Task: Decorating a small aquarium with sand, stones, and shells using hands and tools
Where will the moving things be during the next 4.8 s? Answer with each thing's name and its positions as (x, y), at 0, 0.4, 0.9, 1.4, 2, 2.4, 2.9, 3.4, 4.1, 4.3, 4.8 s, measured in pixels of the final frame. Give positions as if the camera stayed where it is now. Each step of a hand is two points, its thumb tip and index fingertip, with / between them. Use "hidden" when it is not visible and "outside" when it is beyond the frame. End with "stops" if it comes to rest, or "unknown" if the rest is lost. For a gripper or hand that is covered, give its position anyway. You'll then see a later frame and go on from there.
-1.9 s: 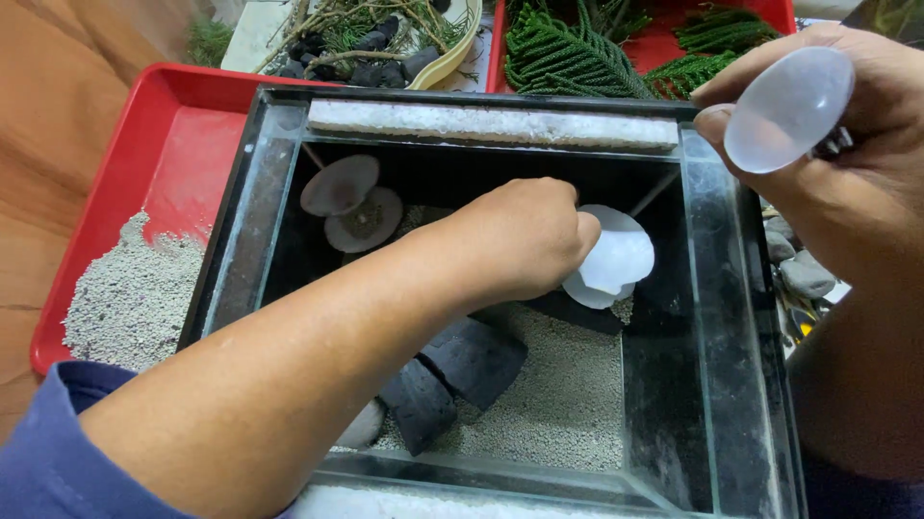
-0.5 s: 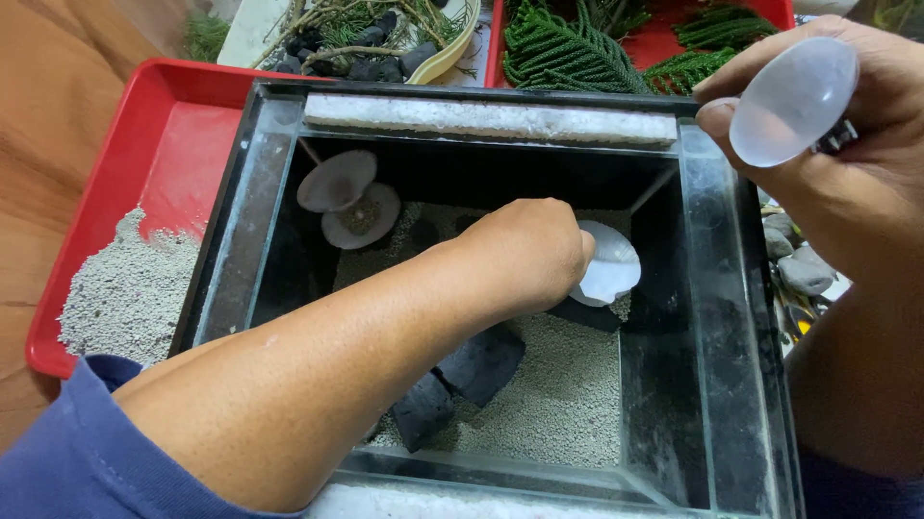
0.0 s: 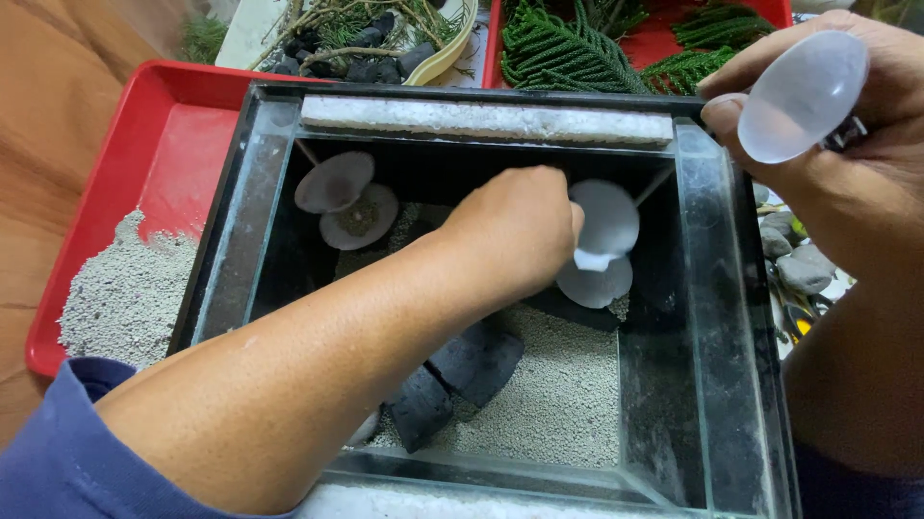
clear plastic spoon: (803, 98) (802, 97) (791, 97) (788, 93) (776, 95) (782, 94) (784, 92) (786, 91) (809, 84) (792, 88) (784, 88)
white scallop shell: (603, 222) (617, 210) (619, 221) (617, 223) (616, 219) (616, 217) (613, 215) (615, 228) (599, 260) (573, 435) (581, 425)
metal tweezers: (846, 134) (846, 134) (833, 135) (833, 131) (822, 130) (827, 129) (829, 130) (830, 129) (853, 123) (838, 125) (826, 126)
left hand: (561, 215)/(550, 226) (561, 210)/(557, 212) (567, 228)/(562, 216) (553, 233)/(556, 228) (555, 233)/(557, 218) (552, 226)/(553, 216) (562, 216)/(567, 203) (569, 228)/(567, 221) (562, 245)/(564, 238) (557, 381)/(559, 382) (566, 387)/(560, 378)
right hand: (708, 104)/(714, 89) (705, 101)/(712, 88) (701, 104)/(707, 91) (700, 98)/(709, 87) (690, 98)/(700, 93) (696, 98)/(706, 91) (698, 100)/(707, 91) (701, 98)/(709, 91) (716, 98)/(720, 84) (706, 99)/(713, 88) (702, 98)/(710, 92)

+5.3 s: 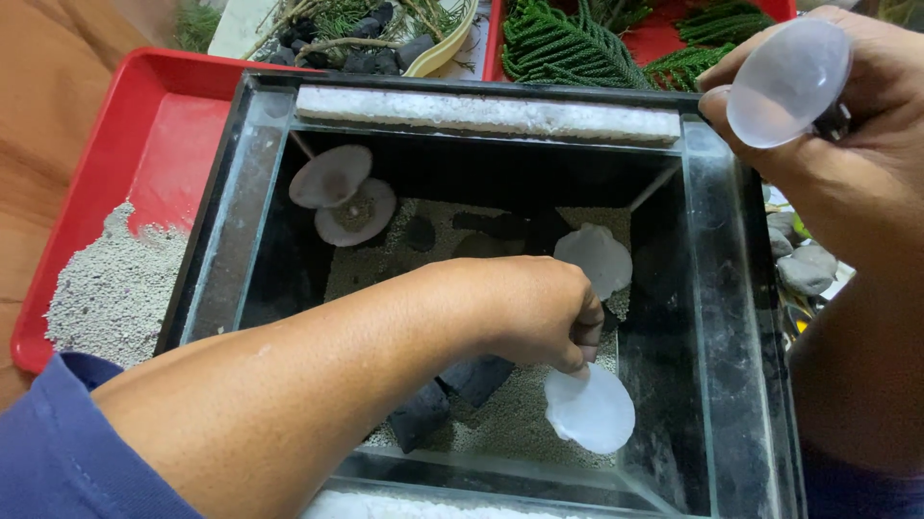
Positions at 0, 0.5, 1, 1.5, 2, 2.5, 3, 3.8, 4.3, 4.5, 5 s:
clear plastic spoon: (788, 84) (787, 87) (780, 87) (780, 91) (774, 89) (769, 90) (775, 91) (777, 90) (772, 91) (769, 91) (762, 93)
white scallop shell: (589, 408) (590, 406) (588, 396) (576, 386) (568, 378) (568, 377) (599, 247) (615, 241) (619, 235) (621, 238) (614, 210)
metal tweezers: (833, 124) (832, 126) (826, 126) (828, 128) (820, 127) (816, 126) (823, 126) (825, 127) (821, 128) (817, 128) (811, 130)
left hand: (572, 371)/(567, 365) (575, 371)/(569, 364) (575, 360)/(569, 356) (564, 355)/(554, 347) (559, 348)/(547, 338) (557, 344)/(551, 338) (553, 227)/(550, 228) (573, 233)/(552, 242) (577, 229)/(558, 244) (578, 231)/(558, 249) (563, 209)/(554, 203)
right hand: (704, 94)/(716, 87) (702, 94)/(712, 85) (697, 96)/(709, 87) (697, 97)/(710, 91) (691, 96)/(704, 93) (691, 99)/(702, 96) (695, 99)/(706, 95) (695, 96)/(709, 97) (691, 100)/(709, 98) (687, 103)/(706, 101) (690, 108)/(703, 100)

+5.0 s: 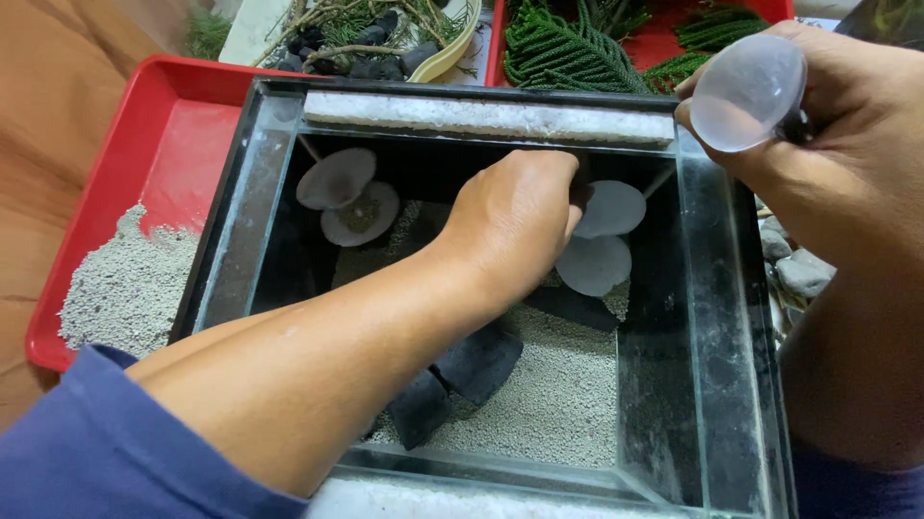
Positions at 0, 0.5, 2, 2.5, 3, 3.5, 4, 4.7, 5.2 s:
clear plastic spoon: (748, 94) (743, 91) (729, 90) (734, 87) (732, 142) outside (884, 99) (864, 89) (870, 76)
white scallop shell: (609, 209) (611, 211) (619, 211) (620, 220) (640, 234) (769, 102) (625, 296) (563, 415) (569, 442)
metal tweezers: (795, 128) (791, 126) (776, 123) (784, 120) (784, 155) hidden hidden hidden hidden
left hand: (559, 209)/(551, 202) (552, 219)/(560, 207) (547, 222)/(550, 220) (569, 223)/(558, 221) (613, 207)/(603, 218) (523, 269)/(537, 280) (546, 255)/(545, 273) (552, 368)/(562, 372) (578, 394)/(584, 392)
right hand: (680, 108)/(692, 100) (675, 108)/(692, 101) (666, 102)/(684, 99) (669, 100)/(691, 100) (655, 163)/(661, 129) (793, 83)/(802, 73) (739, 73)/(737, 81) (745, 68)/(741, 79) (746, 66)/(744, 69)

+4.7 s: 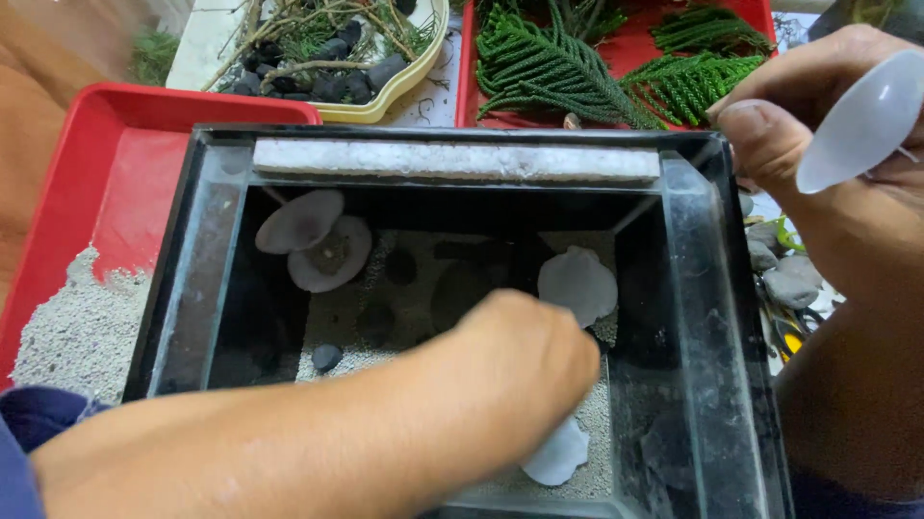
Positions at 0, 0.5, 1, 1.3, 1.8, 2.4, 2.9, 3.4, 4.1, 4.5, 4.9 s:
clear plastic spoon: (861, 124) (867, 112) (893, 122) (874, 138) (903, 148) hidden hidden hidden hidden hidden hidden
white scallop shell: (556, 450) (564, 469) (609, 434) (648, 241) (729, 144) (782, 108) (767, 104) (763, 105) (767, 104) (769, 103) (780, 95)
white scallop shell: (577, 285) (577, 285) (577, 285) (577, 285) (577, 285) (577, 285) (599, 287) (598, 283) (599, 286) (600, 277) (568, 293)
left hand: (542, 401)/(552, 402) (570, 418)/(576, 414) (577, 419)/(585, 397) (600, 223)/(570, 234) (599, 251)/(553, 254) (572, 297)/(559, 317) (568, 300)/(557, 320) (554, 294)/(547, 319) (568, 289)/(563, 311) (565, 289)/(563, 314) (600, 266)/(596, 283)
right hand: (733, 99)/(728, 107) (734, 98)/(730, 98) (751, 103)/(741, 101) (727, 128)/(707, 121) (732, 150)/(744, 120) (825, 100)/(846, 39) (811, 97)/(831, 25) (807, 93)/(815, 35) (818, 87)/(819, 29) (818, 81)/(815, 34) (834, 72)/(831, 42)

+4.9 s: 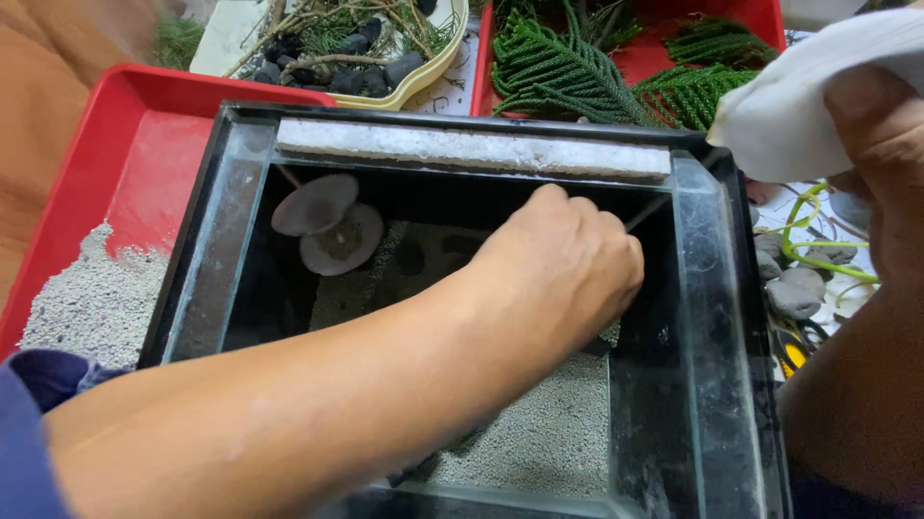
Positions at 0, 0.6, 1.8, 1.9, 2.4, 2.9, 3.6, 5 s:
clear plastic spoon: hidden (898, 146) (512, 343) (500, 355) (582, 1) (426, 67) outside (98, 261)
white scallop shell: (794, 101) (711, 158) (486, 203) (484, 214) (486, 204) (444, 215) (316, 156) outside
white scallop shell: (571, 295) hidden (392, 410) hidden hidden (257, 404) hidden outside
metal tweezers: hidden hidden (585, 312) (577, 320) (594, 97) (494, 121) (416, 143) outside
left hand: (609, 262)/(604, 279) (443, 259)/(453, 264) (456, 105)/(507, 176) (472, 130)/(490, 171) (452, 175)/(474, 167) (469, 148)/(483, 141) (314, 106)/(330, 96) outside
right hand: (848, 78)/(847, 52) (720, 142)/(744, 114) (537, 213)/(495, 167) (533, 212)/(467, 174) (595, 147)/(540, 133) (515, 170)/(505, 64) (507, 16)/outside (102, 226)/(102, 232)

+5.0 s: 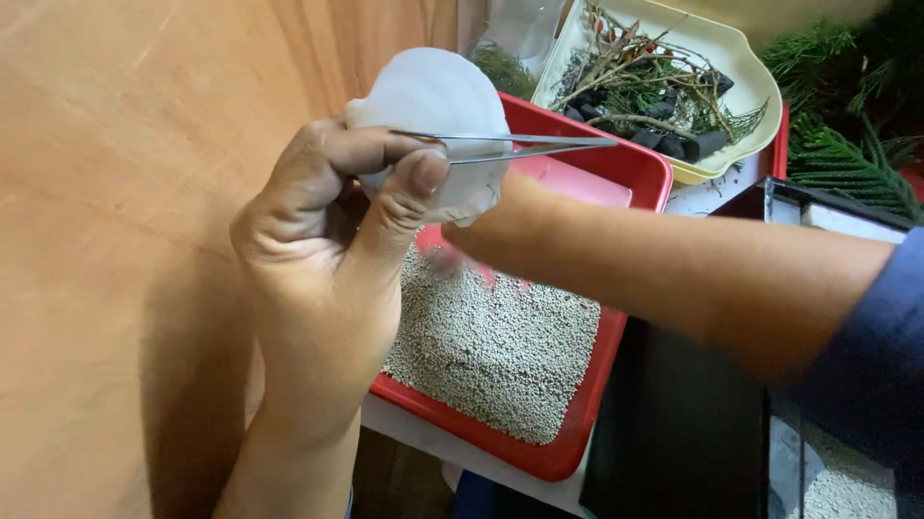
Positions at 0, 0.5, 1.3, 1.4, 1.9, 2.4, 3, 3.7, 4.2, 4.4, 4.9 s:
clear plastic spoon: (445, 262) (447, 282) (570, 254) (638, 251) (880, 335) (874, 346) (914, 353) outside outside outside outside
white scallop shell: (433, 130) (438, 121) (581, 30) (663, 32) outside outside outside outside outside outside outside
white scallop shell: (440, 166) (449, 164) (581, 110) (654, 115) outside outside outside outside outside outside outside
metal tweezers: (508, 146) (518, 140) (696, 29) (773, 30) outside outside outside outside outside outside outside
left hand: (434, 161)/(426, 163) (431, 154)/(421, 159) (551, 26)/(488, 53) (646, 25)/(561, 46) outside outside outside outside outside outside outside
right hand: (460, 232)/(458, 237) (498, 281)/(504, 266) (671, 288)/(723, 293) (744, 299)/(764, 293) outside outside/(916, 419) outside outside outside outside outside

